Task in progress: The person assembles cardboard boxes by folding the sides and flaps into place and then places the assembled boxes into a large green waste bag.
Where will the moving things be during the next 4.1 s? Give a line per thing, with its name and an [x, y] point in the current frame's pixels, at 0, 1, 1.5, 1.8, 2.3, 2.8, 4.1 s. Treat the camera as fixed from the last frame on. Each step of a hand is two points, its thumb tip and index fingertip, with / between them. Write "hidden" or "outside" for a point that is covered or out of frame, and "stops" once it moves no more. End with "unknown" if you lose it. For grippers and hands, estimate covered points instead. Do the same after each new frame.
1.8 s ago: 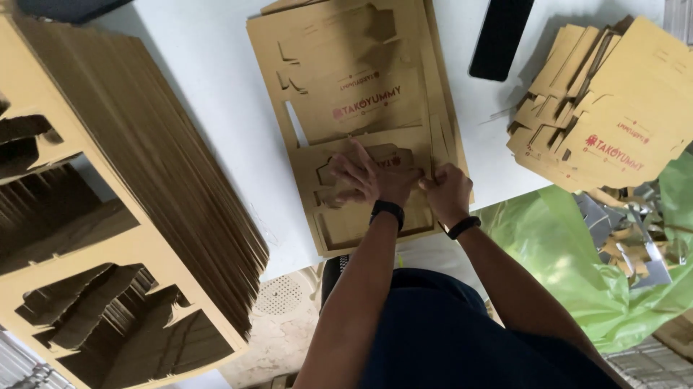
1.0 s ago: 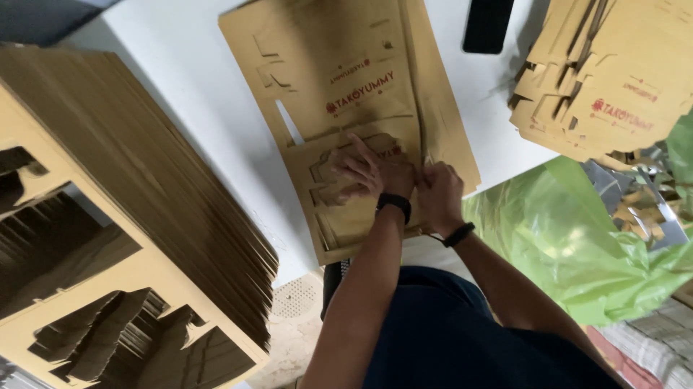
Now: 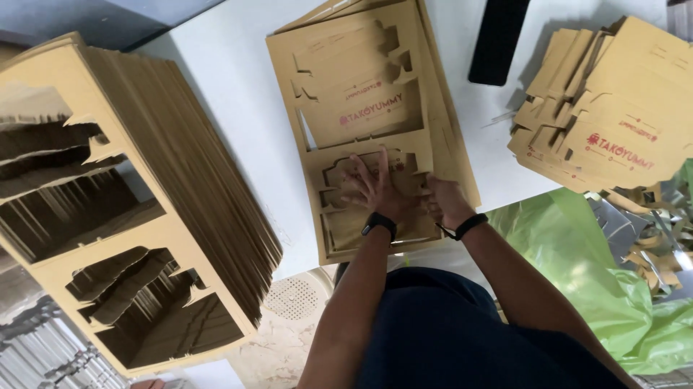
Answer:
left hand: [422, 196]/[380, 147] [416, 189]/[378, 148] [400, 172]/[371, 145] [396, 171]/[368, 148] [399, 169]/[368, 147] [400, 173]/[372, 148] [346, 187]/[317, 158]
right hand: [429, 175]/[435, 190] [429, 178]/[440, 193] [415, 168]/[426, 170] [422, 165]/[419, 177] [420, 155]/[420, 170] [427, 162]/[428, 173] [401, 181]/[441, 153]

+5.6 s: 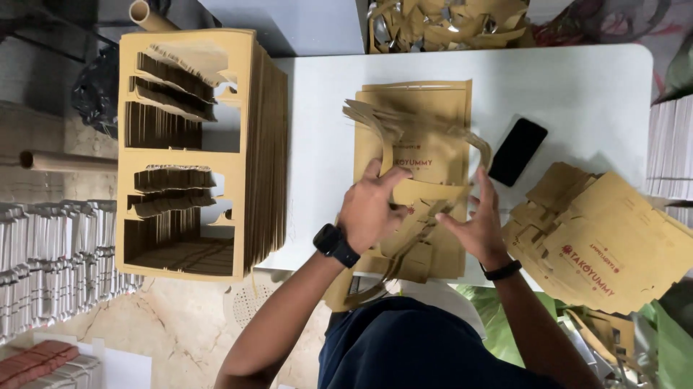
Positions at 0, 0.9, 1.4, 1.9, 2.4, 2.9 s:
brown cardboard offcut frames: [422, 192] [356, 192] [115, 239] [73, 166] [93, 184] [126, 148]
left hand: [400, 209]/[410, 176] [379, 242]/[352, 200] [160, 276]/[75, 214] outside outside [60, 175]/[43, 132]

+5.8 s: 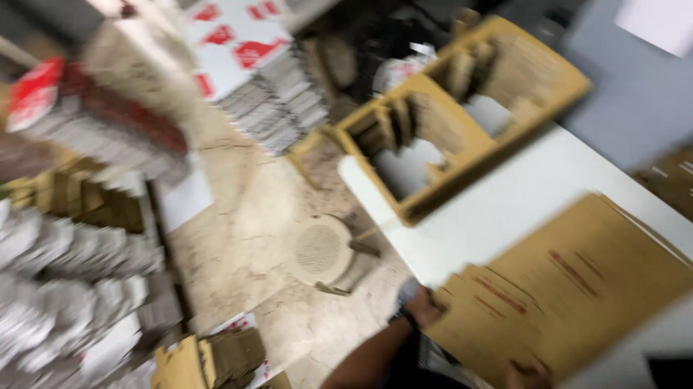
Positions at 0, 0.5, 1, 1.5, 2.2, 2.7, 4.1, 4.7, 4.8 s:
small bunch of cut-out box blanks: [487, 330] [588, 364] outside outside outside outside hidden hidden hidden
printed die-cut cardboard sheets: [585, 276] [585, 276] [585, 276] [585, 276] [585, 276] [585, 276] [538, 283] [539, 282] [544, 282]
left hand: [449, 306]/[430, 290] [515, 343]/[502, 326] outside outside outside outside [447, 292]/[437, 288] [448, 298]/[443, 294] [454, 298]/[448, 295]
right hand: [507, 359]/[522, 359] outside outside outside outside outside [508, 380]/outside [451, 307]/[454, 323] [451, 310]/[457, 322]

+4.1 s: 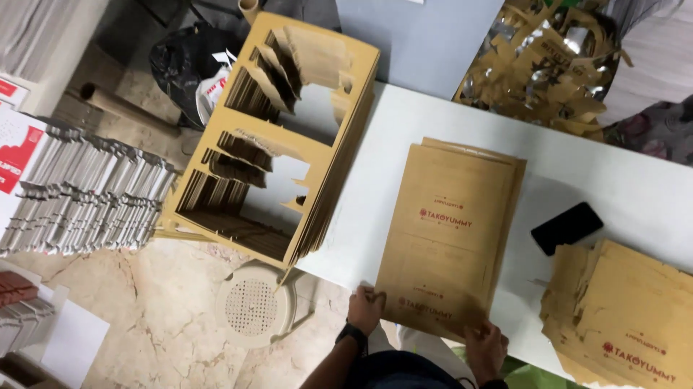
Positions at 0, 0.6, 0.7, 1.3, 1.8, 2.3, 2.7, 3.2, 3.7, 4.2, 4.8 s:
left hand: [383, 294]/[373, 293] [387, 295]/[381, 292] [391, 293]/[385, 290] [396, 307]/[387, 303] [391, 305]/[381, 296] [400, 292]/[379, 290] [392, 272]/[384, 281] [393, 274]/[384, 282] [389, 268]/[381, 281] [391, 270]/[383, 275] [401, 270]/[392, 276]
right hand: [466, 329]/[483, 323] [393, 305]/[403, 320] [395, 306]/[404, 314] [412, 308]/[412, 304] [414, 315]/[414, 312] [403, 308]/[408, 315] [396, 265]/[401, 289] [390, 261]/[395, 278] [390, 279]/[396, 290] [397, 289]/[397, 297] [410, 306]/[411, 315]

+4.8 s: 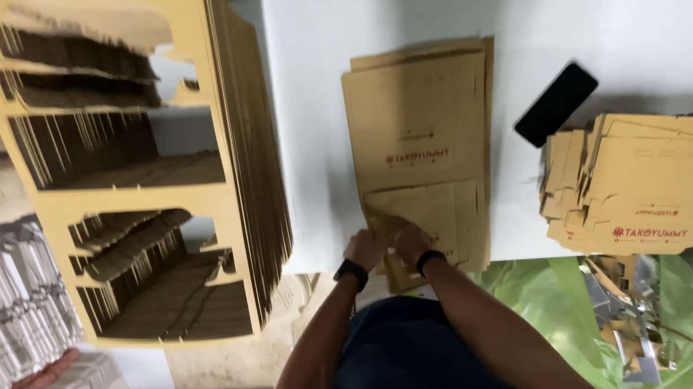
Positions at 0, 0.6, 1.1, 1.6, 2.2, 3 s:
left hand: [387, 242]/[381, 249] [381, 227]/[378, 234] [375, 221]/[379, 225] [368, 230]/[364, 229] [481, 213]/[430, 171] [460, 261]/[448, 197]
right hand: [410, 251]/[414, 258] [395, 239]/[399, 251] [383, 249]/[379, 231] [477, 230]/[474, 230] [462, 233]/[464, 237] [466, 244]/[465, 247]

